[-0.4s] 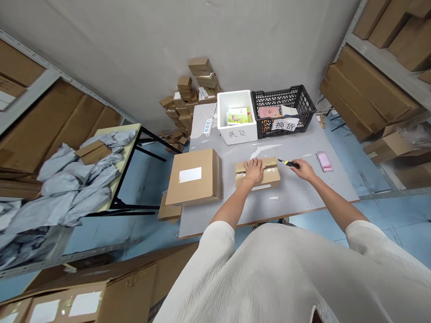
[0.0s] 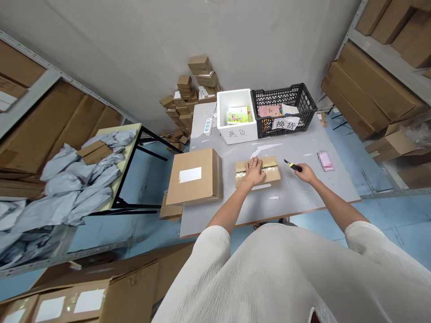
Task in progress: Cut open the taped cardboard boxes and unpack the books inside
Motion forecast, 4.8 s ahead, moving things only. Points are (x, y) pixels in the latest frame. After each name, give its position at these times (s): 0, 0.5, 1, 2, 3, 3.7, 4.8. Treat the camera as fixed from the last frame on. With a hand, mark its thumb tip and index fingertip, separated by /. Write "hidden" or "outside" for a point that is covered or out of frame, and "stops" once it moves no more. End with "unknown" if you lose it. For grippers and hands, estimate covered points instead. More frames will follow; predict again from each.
black and yellow utility knife: (294, 166) (294, 171) (296, 181) stops
left hand: (262, 171)/(263, 162) (261, 181)/(261, 172) (253, 180)/(256, 172) (248, 181)/(241, 171) (246, 182)/(243, 173) (253, 188)/(251, 177) (256, 195)/(262, 186)
right hand: (296, 171)/(295, 168) (293, 177)/(296, 175) (284, 166)/(285, 162) (276, 159)/(274, 157) (271, 159)/(271, 160) (271, 168)/(269, 159) (266, 170)/(269, 159)

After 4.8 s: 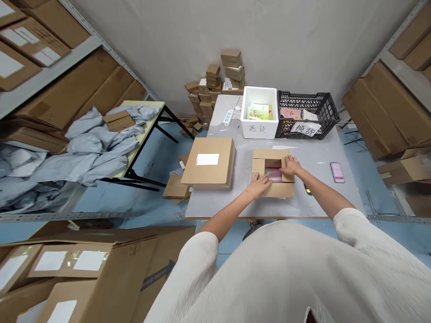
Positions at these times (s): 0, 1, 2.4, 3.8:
left hand: (267, 191)/(274, 183) (257, 189)/(260, 161) stops
right hand: (279, 170)/(283, 160) (305, 170)/(304, 159) (261, 184)/(255, 181) (274, 176)/(273, 179)

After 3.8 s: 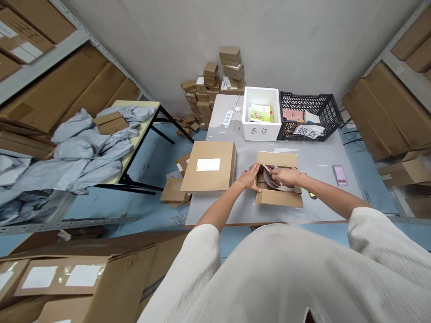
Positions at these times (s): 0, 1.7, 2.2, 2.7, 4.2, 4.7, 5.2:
small taped cardboard box: (277, 178) (273, 175) (272, 174) (272, 173) (272, 170) (266, 149) (266, 149)
pink book: (278, 179) (314, 144) (316, 169) hidden (305, 173) stops
translucent white wrapping sheet: (278, 181) (309, 147) (312, 168) hidden (304, 173) stops
left hand: (262, 192)/(261, 163) (258, 190)/(256, 167) (256, 191)/(255, 167) (258, 191)/(255, 167) (253, 179)/(251, 167) (248, 150)/(250, 147) (251, 169)/(250, 167)
right hand: (279, 181)/(277, 184) (326, 152)/(331, 148) (321, 174)/(326, 171) unknown

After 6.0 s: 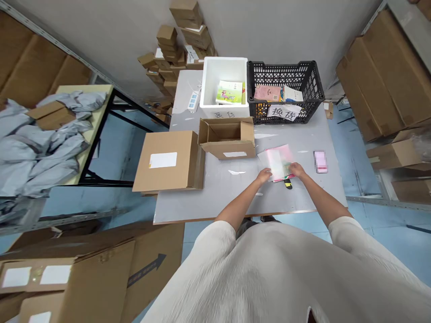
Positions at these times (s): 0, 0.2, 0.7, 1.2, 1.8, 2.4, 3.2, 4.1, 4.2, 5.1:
pink book: (279, 162) (280, 163) (274, 169) (252, 179) (248, 179) (248, 179) (248, 179) (250, 179) stops
translucent white wrapping sheet: (275, 163) (277, 163) (272, 168) (247, 181) (236, 181) (248, 180) (271, 177) (262, 178) (261, 178) (226, 188)
left hand: (273, 175)/(272, 172) (276, 175)/(274, 171) (266, 180)/(265, 177) (242, 193)/(243, 187) (243, 189)/(240, 181) (256, 187)/(255, 180) (251, 197)/(258, 190) (233, 195)/(236, 188) (234, 194)/(236, 187) (226, 190)/(229, 186)
right hand: (289, 168)/(289, 167) (289, 169)/(289, 167) (287, 175)/(285, 169) (265, 185)/(263, 180) (245, 188)/(247, 184) (267, 180)/(269, 176) (278, 180)/(273, 175) (258, 186)/(260, 179) (257, 186)/(261, 177) (265, 178)/(265, 173)

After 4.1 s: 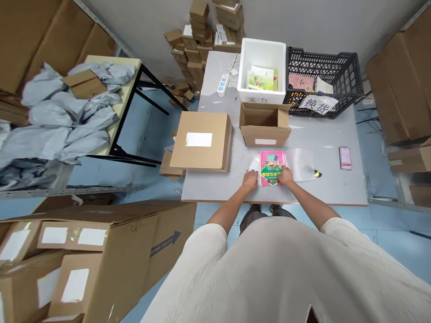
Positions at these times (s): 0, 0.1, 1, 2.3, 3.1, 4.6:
pink book: (272, 168) (272, 168) (276, 166) (285, 166) (285, 170) (285, 170)
translucent white wrapping sheet: (294, 165) (294, 165) (260, 170) (266, 176) (271, 137) (263, 117)
left hand: (255, 181)/(258, 174) (257, 180)/(258, 174) (251, 175)/(253, 172) (258, 163)/(258, 160) (268, 143)/(268, 136) (261, 120)/(266, 116)
right hand: (280, 175)/(281, 168) (279, 175)/(282, 167) (288, 167)/(287, 163) (296, 167)/(297, 162) (273, 141)/(270, 140) (279, 129)/(275, 124)

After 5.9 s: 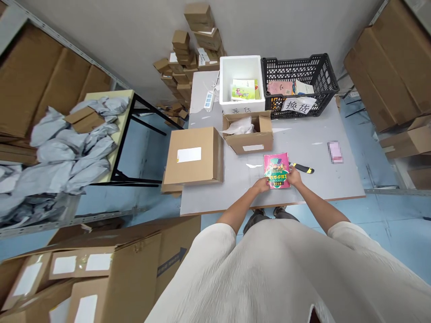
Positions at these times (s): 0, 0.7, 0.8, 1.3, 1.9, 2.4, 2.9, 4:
pink book: (277, 170) (277, 171) (275, 172) (264, 168) (263, 167) (262, 167) (256, 158) (263, 170)
left hand: (269, 186)/(271, 179) (267, 163)/(270, 157) (267, 162)/(270, 160) (255, 167)/(253, 168) (256, 168)/(253, 169) (254, 172)/(251, 170) (263, 162)/(261, 164) (251, 166)/(248, 161)
right hand: (287, 174)/(286, 167) (277, 162)/(272, 158) (274, 163)/(267, 159) (275, 168)/(280, 159) (271, 171)/(272, 171) (270, 169)/(272, 169) (263, 173)/(260, 168) (270, 165)/(276, 164)

